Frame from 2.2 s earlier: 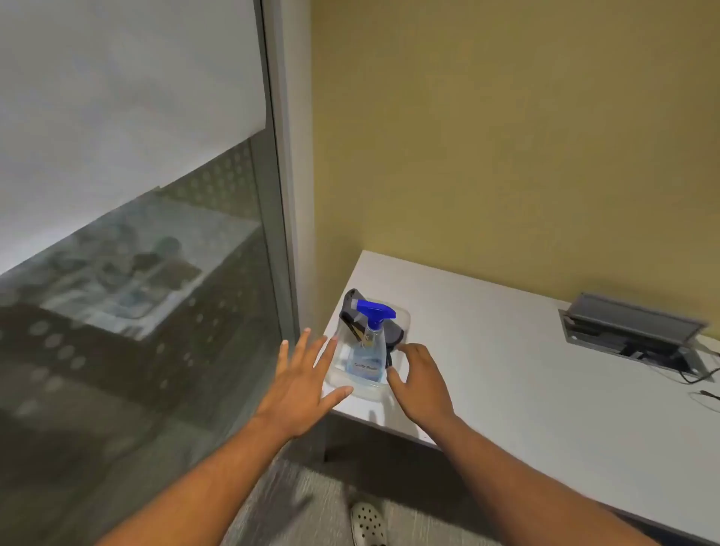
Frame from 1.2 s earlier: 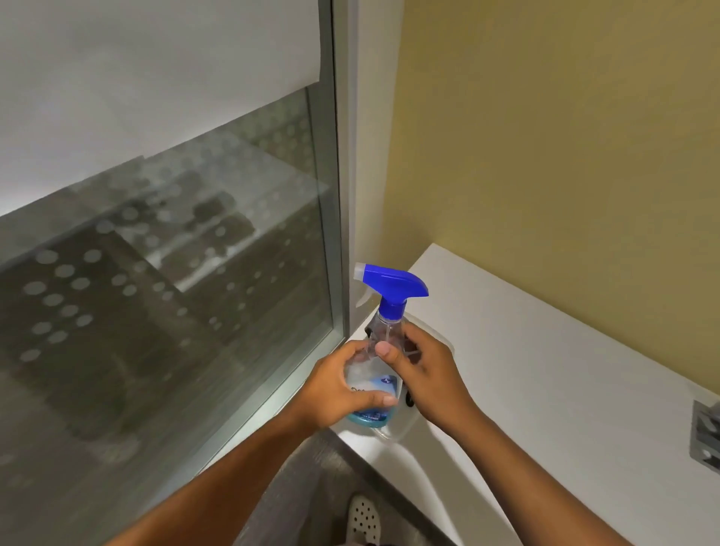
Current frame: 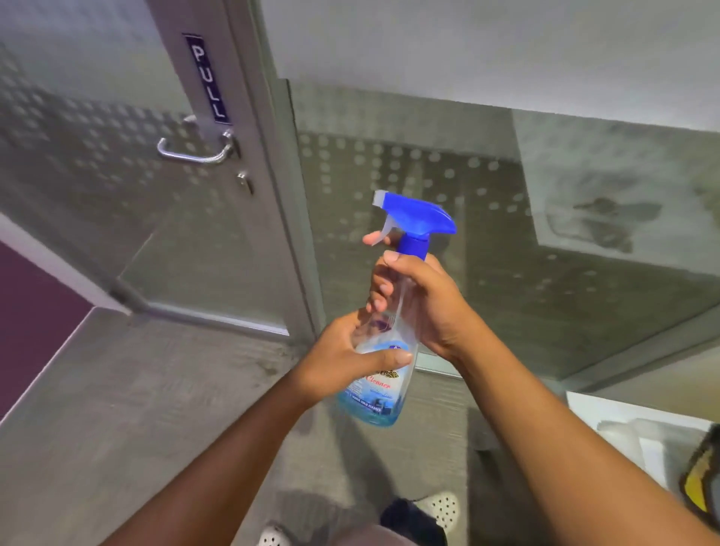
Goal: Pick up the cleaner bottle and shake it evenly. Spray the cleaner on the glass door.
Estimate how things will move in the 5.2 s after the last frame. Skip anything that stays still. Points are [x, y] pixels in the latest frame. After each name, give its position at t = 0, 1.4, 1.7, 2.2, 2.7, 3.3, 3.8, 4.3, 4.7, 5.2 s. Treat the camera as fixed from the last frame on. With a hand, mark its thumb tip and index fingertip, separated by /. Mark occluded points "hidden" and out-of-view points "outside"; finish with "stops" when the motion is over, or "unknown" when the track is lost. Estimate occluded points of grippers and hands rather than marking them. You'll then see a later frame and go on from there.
clear spray bottle with blue trigger head: [394, 319] outside outside outside outside outside outside outside outside outside
left hand: [408, 355]/[393, 331] outside outside outside outside outside outside outside outside outside
right hand: [381, 258]/[364, 245] outside outside outside outside outside outside unknown

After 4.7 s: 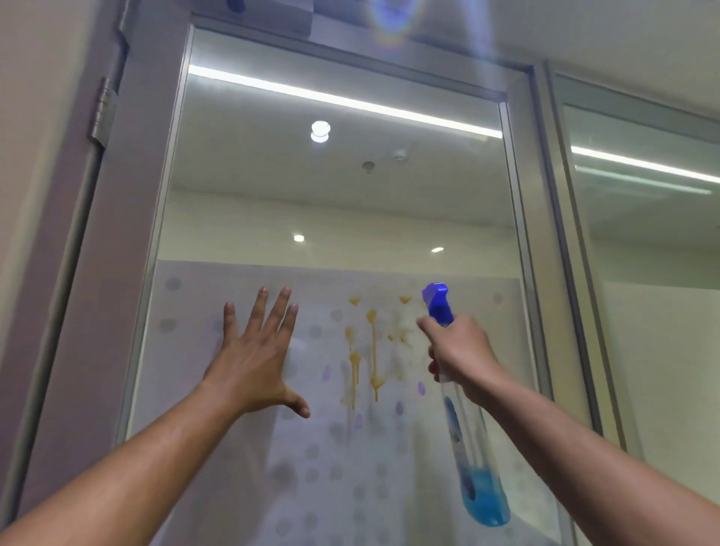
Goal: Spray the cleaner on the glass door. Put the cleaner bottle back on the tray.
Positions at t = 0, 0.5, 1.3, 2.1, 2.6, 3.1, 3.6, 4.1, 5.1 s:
clear spray bottle with blue trigger head: [461, 408] [419, 442] [406, 519] outside outside outside outside outside outside
left hand: [315, 412]/[286, 299] [305, 417]/[287, 303] [307, 418]/[287, 303] [309, 423]/[287, 307] [312, 417]/[289, 301] [590, 454]/[509, 376] outside unknown
right hand: [422, 323]/[433, 337] [370, 358]/[381, 373] [342, 424]/[360, 441] [349, 478]/[363, 494] [448, 437]/[451, 461] [571, 430]/[571, 444] outside outside outside

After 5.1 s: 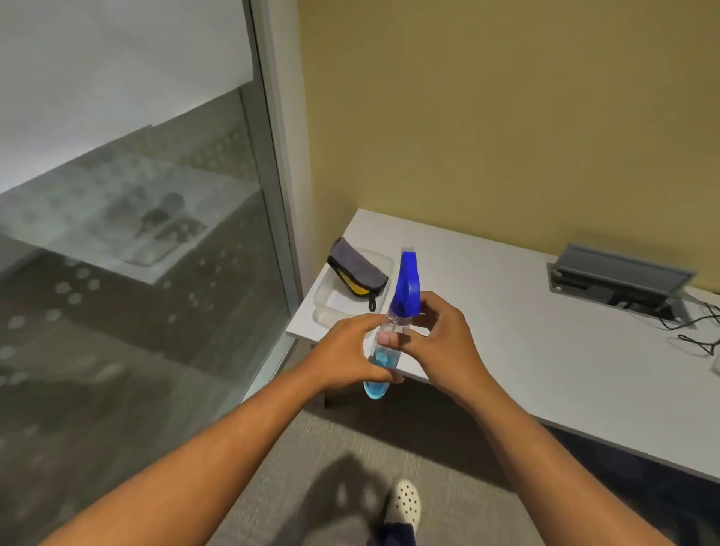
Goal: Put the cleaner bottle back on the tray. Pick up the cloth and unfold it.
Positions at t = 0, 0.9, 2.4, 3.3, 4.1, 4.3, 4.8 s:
clear spray bottle with blue trigger head: [391, 330] [408, 299] [408, 297] [408, 297] hidden hidden hidden
gray and yellow cloth with black trim: [357, 270] [357, 270] [359, 270] [309, 232] outside outside hidden
left hand: [405, 372]/[395, 319] [412, 322]/[403, 294] [331, 250]/[334, 248] [282, 231]/[266, 227] outside unknown
right hand: [379, 330]/[398, 299] [402, 299]/[413, 280] [353, 249]/[344, 246] [305, 214]/[297, 189] outside outside unknown

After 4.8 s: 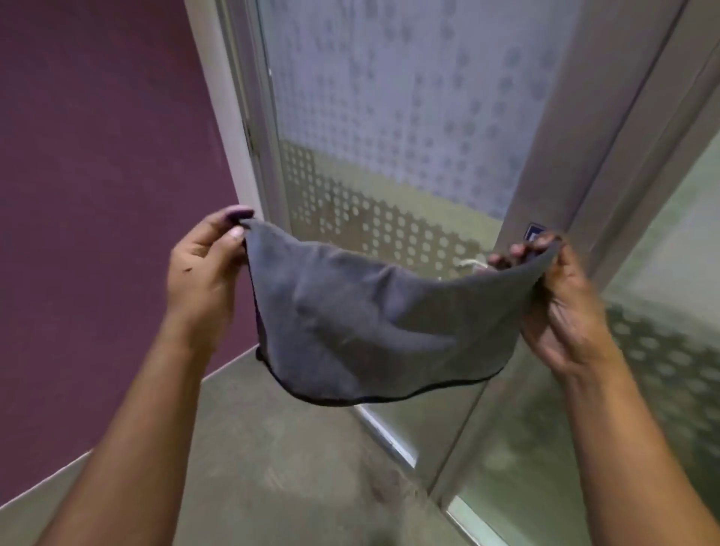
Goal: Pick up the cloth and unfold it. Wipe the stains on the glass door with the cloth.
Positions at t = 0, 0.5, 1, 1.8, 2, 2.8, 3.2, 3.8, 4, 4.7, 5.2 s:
gray and yellow cloth with black trim: [382, 326] [316, 174] [266, 128] [250, 151] [275, 177] [298, 185] [340, 176] [330, 164] [322, 146] outside outside
left hand: [242, 238]/[254, 219] [212, 32]/outside [226, 19]/outside [216, 61]/[223, 63] [233, 103]/[234, 103] [304, 123]/[311, 121] [320, 110]/[320, 115] [331, 77]/[331, 95] [329, 52]/[326, 70] outside outside
right hand: [536, 249]/[538, 251] [382, 44]/[376, 55] [246, 17]/[242, 3] [245, 159]/[257, 131] [294, 139]/[295, 111] [288, 161]/[324, 138] [358, 159]/[366, 147] [326, 126]/[332, 128] [322, 104]/[324, 109] outside outside

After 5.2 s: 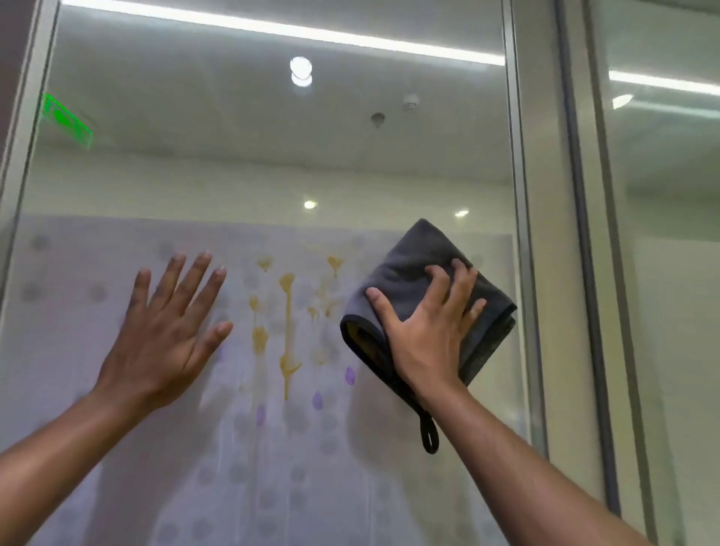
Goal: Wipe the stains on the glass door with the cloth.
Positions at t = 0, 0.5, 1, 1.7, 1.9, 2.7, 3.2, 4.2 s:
gray and yellow cloth with black trim: [429, 315] [415, 406] [399, 316] [433, 386] [402, 418] [386, 454] [367, 454] outside
left hand: [222, 319]/[216, 268] [220, 319]/[217, 268] [220, 322]/[213, 268] [215, 321]/[210, 267] [214, 321]/[209, 265] [190, 330]/[183, 271] [193, 333]/[189, 274] [187, 328]/[186, 272]
right hand: [372, 289]/[426, 267] [365, 413]/[379, 350] [363, 299]/[382, 253] [406, 364]/[421, 321] [381, 377]/[417, 348] [358, 447]/[367, 391] [339, 454]/[343, 397] outside/[238, 517]

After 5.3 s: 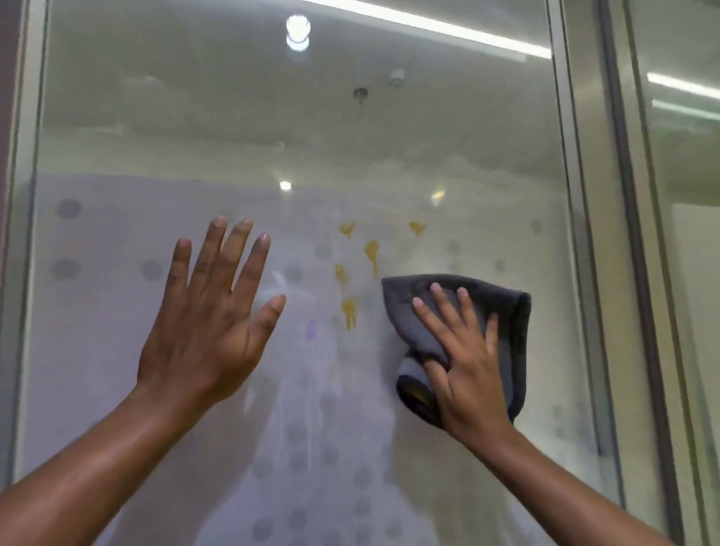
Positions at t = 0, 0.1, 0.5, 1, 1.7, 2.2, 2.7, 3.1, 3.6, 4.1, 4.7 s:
gray and yellow cloth with black trim: [459, 346] [520, 294] [393, 253] [336, 343] [457, 398] [438, 248] [443, 271] [454, 342] [465, 462] outside outside
left hand: [274, 295]/[255, 233] [273, 294]/[253, 231] [264, 289]/[233, 224] [224, 277]/[200, 217] [241, 292]/[231, 233] [244, 287]/[234, 234] [244, 286]/[234, 236] [248, 295]/[234, 239] [271, 357]/[283, 279] [269, 413]/[310, 334] [270, 397]/[304, 320]
right hand: [423, 351]/[417, 296] [484, 273]/[493, 232] [356, 263]/[340, 211] [301, 379]/[274, 328] [420, 405]/[419, 348] [390, 231]/[409, 186] [395, 258]/[416, 211] [419, 326]/[436, 279] [434, 441]/[464, 396] [397, 525]/[435, 485] outside

